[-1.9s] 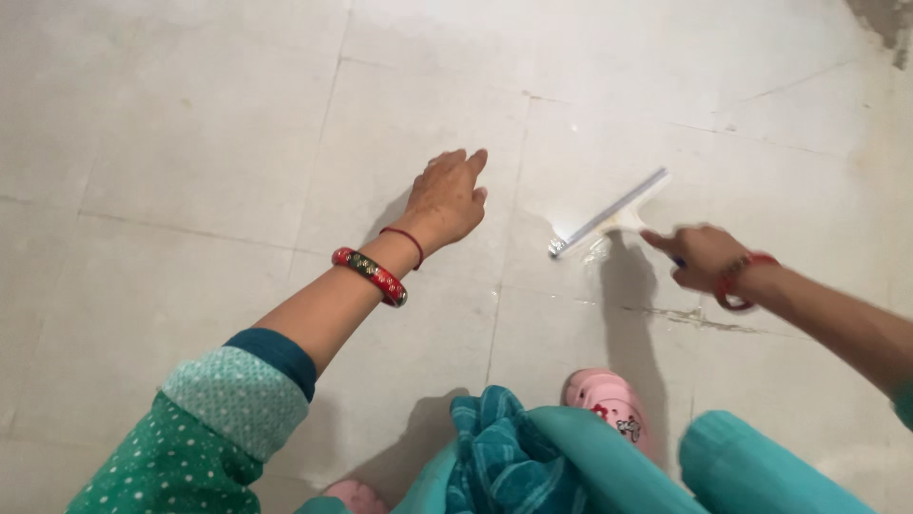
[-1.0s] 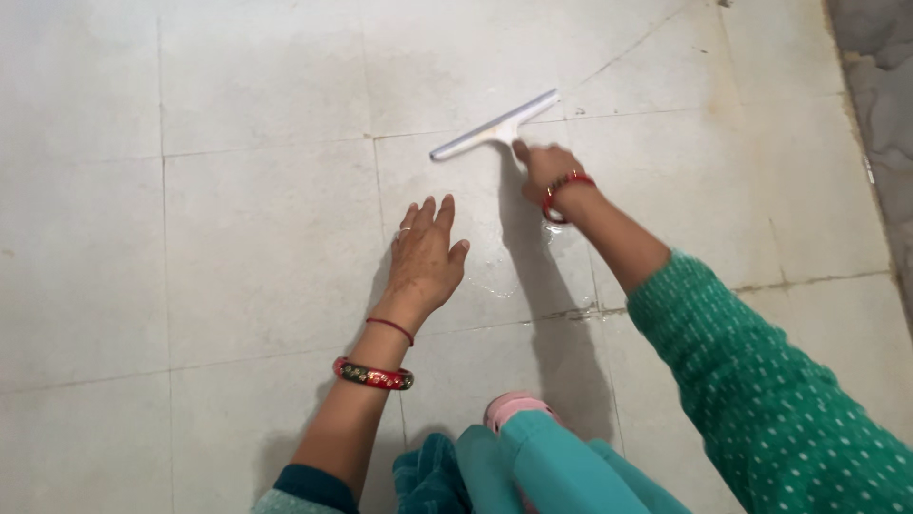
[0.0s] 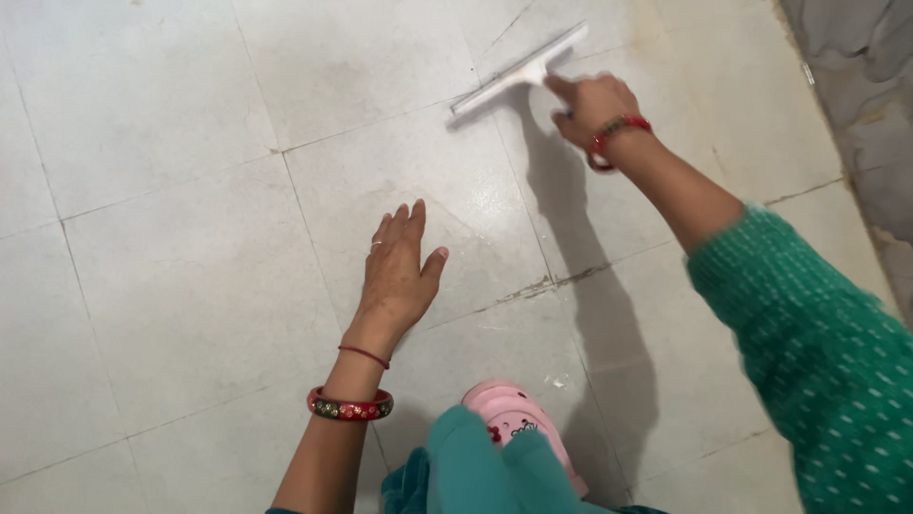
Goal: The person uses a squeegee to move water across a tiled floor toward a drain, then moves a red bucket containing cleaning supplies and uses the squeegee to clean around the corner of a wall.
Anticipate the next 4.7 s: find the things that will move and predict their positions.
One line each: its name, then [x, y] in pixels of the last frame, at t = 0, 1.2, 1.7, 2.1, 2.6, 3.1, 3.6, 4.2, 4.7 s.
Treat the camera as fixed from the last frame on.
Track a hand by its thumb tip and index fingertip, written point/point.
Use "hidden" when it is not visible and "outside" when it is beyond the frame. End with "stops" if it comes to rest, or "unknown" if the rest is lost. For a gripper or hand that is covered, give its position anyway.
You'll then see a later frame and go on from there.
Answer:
white squeegee with blue blade: [526, 74] [773, 452] [796, 195] [753, 180] [808, 398] [829, 271] [751, 135] [855, 445] [824, 306]
left hand: [443, 252]/[417, 202] [687, 279]/[682, 226] [692, 284]/[684, 230] [701, 280]/[694, 229] [744, 294]/[740, 243] [719, 308]/[716, 256] [677, 305]/[667, 255] [731, 341]/[727, 290] [700, 328]/[694, 277]
right hand: [558, 115]/[548, 81] outside/[794, 481] [836, 265]/[815, 205] [786, 243]/[762, 190] [860, 493]/[828, 421] [886, 347]/[853, 290] [772, 187]/[762, 141] outside/[880, 471] [880, 392]/[845, 325]

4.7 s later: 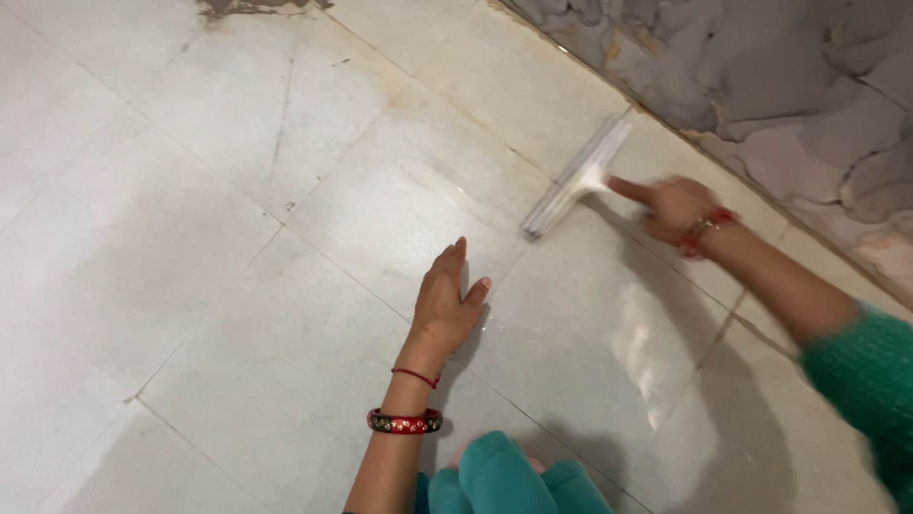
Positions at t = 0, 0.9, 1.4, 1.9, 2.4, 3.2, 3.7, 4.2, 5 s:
white squeegee with blue blade: [585, 177] [499, 190] [683, 301] [335, 138] [433, 225] [384, 201] [311, 248] [618, 334] [469, 198]
left hand: [485, 280]/[459, 239] [441, 283]/[414, 249] [451, 269]/[423, 229] [375, 256]/[338, 217] [375, 265]/[344, 228] [342, 269]/[305, 231] [307, 267]/[267, 230] [395, 256]/[364, 216] [455, 275]/[432, 231]
right hand: [659, 217]/[608, 180] [556, 241]/[514, 190] [767, 348]/[704, 302] [397, 168]/[357, 134] [501, 262]/[452, 227] [455, 231]/[410, 202] [386, 275]/[330, 254] [710, 369]/[642, 337] [537, 225]/[487, 200]

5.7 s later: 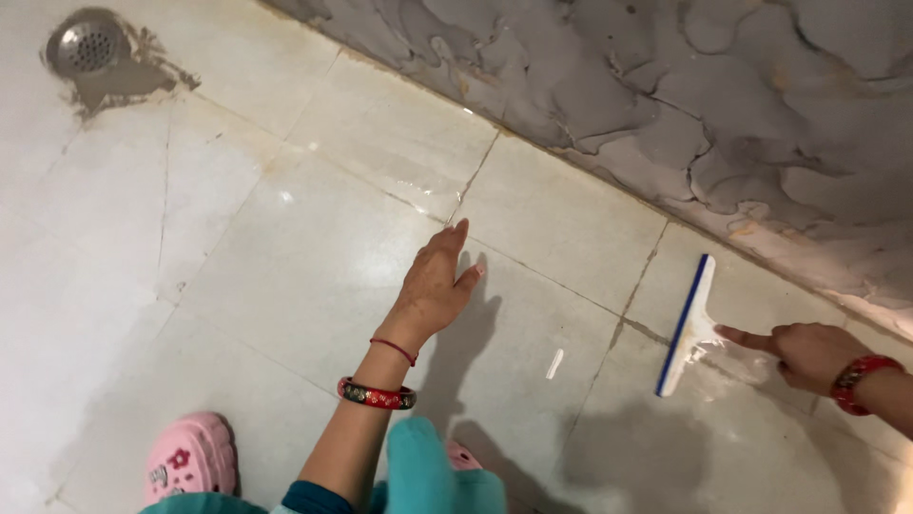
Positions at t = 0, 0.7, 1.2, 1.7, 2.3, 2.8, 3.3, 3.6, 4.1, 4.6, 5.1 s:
white squeegee with blue blade: [696, 327] [428, 182] [623, 246] [765, 289] [566, 208] [806, 308] [619, 238] [537, 229] [769, 359] [707, 296] [583, 237]
left hand: [476, 269]/[462, 221] [452, 278]/[426, 241] [537, 243]/[519, 201] [546, 243]/[530, 207] [555, 240]/[539, 201] [594, 273]/[585, 231] [587, 240]/[573, 199] [580, 242]/[566, 202] [618, 289]/[615, 242] [635, 315]/[637, 265] [596, 253]/[590, 208]
right hand: [798, 358]/[721, 330] [489, 203]/[440, 178] [714, 277]/[642, 249] [864, 331]/[795, 294] [632, 226]/[581, 210] [906, 358]/[843, 320] [671, 273]/[638, 234] [604, 262]/[555, 244] [874, 429]/[801, 373] [794, 346]/[738, 303] [640, 273]/[599, 245]

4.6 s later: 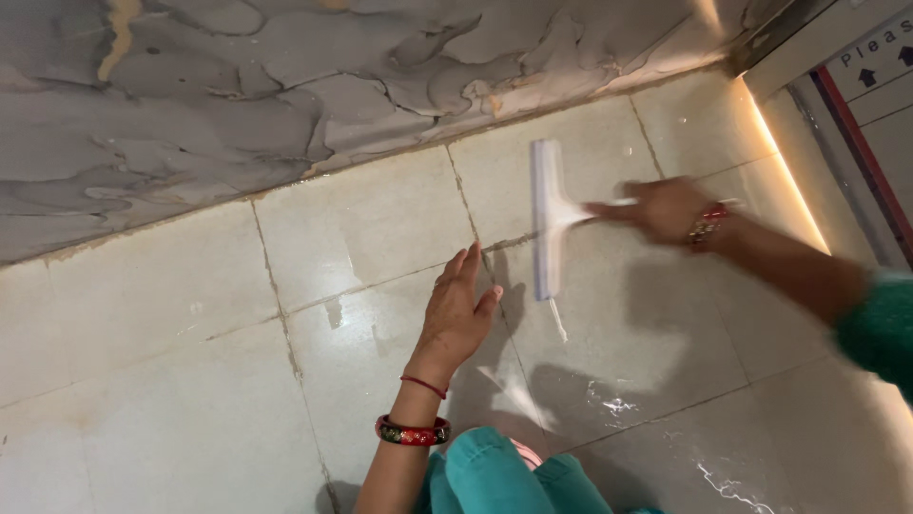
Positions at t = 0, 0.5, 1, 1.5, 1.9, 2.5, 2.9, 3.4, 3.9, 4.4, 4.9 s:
white squeegee with blue blade: [555, 217] [421, 238] [640, 195] [281, 271] [500, 252] [350, 336] [475, 315] [702, 265] [521, 233] [501, 187] [689, 169]
left hand: [497, 291]/[473, 243] [425, 265]/[393, 226] [437, 300]/[410, 257] [244, 264]/[207, 237] [341, 248]/[312, 222] [421, 285]/[392, 242] [475, 319]/[456, 276] [558, 380]/[542, 329] [521, 361]/[501, 313] [489, 347]/[467, 305] [500, 347]/[478, 305]
right hand: [642, 214]/[580, 209] [490, 236]/[439, 236] [733, 215]/[672, 189] [372, 275]/[314, 272] [584, 238]/[520, 245] [416, 326]/[400, 319] [541, 307]/[497, 304] [806, 278]/[734, 259] [551, 222]/[574, 202] [534, 180]/[541, 159] [755, 180]/[720, 165]

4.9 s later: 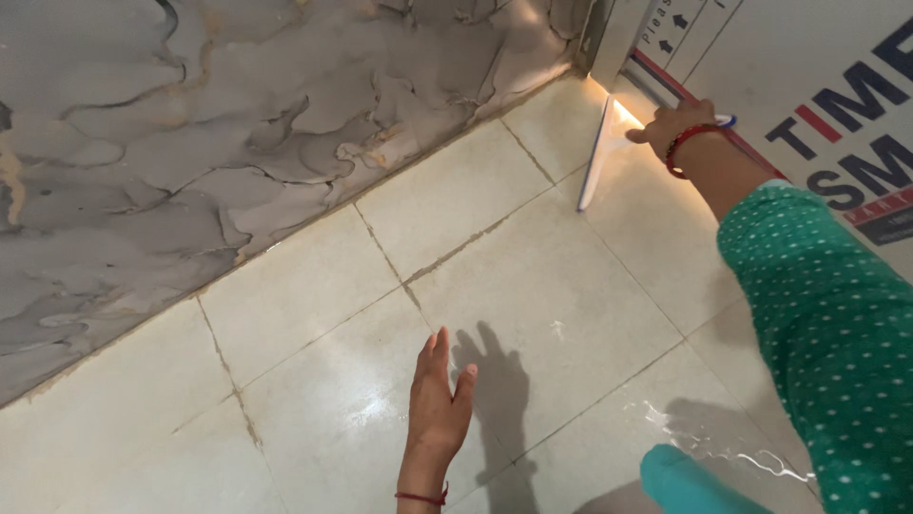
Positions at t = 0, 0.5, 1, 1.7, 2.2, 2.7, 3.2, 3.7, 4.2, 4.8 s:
white squeegee with blue blade: [602, 147] [494, 300] [581, 245] [475, 283] [525, 295] [614, 209] [289, 341] [503, 269] [529, 188] [165, 466]
left hand: [469, 364]/[439, 329] [480, 364]/[450, 327] [475, 366]/[444, 327] [462, 366]/[431, 329] [450, 356]/[418, 319] [449, 358]/[415, 322] [314, 390]/[289, 367] [321, 382]/[300, 362] [347, 382]/[327, 362] outside/[130, 500]
right hand: [661, 140]/[627, 135] [532, 276]/[506, 276] [619, 227]/[628, 210] [512, 270]/[508, 248] [569, 274]/[574, 261] [688, 194]/[641, 184] [363, 317]/[316, 328] [594, 256]/[536, 259] [591, 194]/[565, 170] [233, 443]/[206, 447]

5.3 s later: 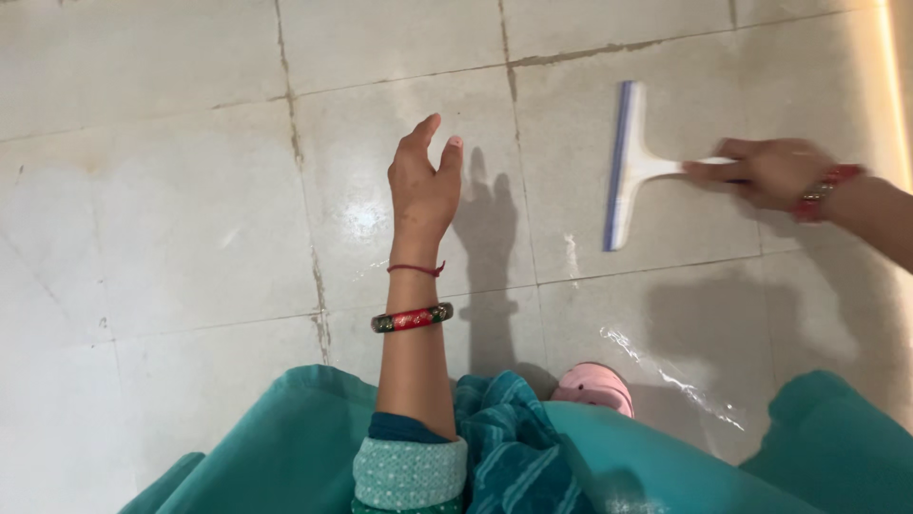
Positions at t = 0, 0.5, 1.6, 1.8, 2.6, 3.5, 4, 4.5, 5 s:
white squeegee with blue blade: [633, 167] [749, 98] [731, 188] [759, 162] [587, 269] [528, 291] [761, 233] [790, 173] [633, 282]
left hand: [454, 141]/[434, 120] [440, 172]/[419, 154] [521, 167]/[501, 150] [524, 171]/[502, 155] [582, 140]/[551, 129] [607, 173]/[578, 152] [646, 223]/[617, 198] [687, 235]/[659, 210] [696, 237]/[670, 211]
right hand: [737, 185]/[681, 171] [861, 128]/[812, 104] [880, 171]/[792, 174] [882, 134]/[809, 125] [669, 239]/[612, 247] [596, 271]/[565, 270] [871, 251]/[839, 223] [898, 203]/[850, 170] [713, 273]/[670, 263]

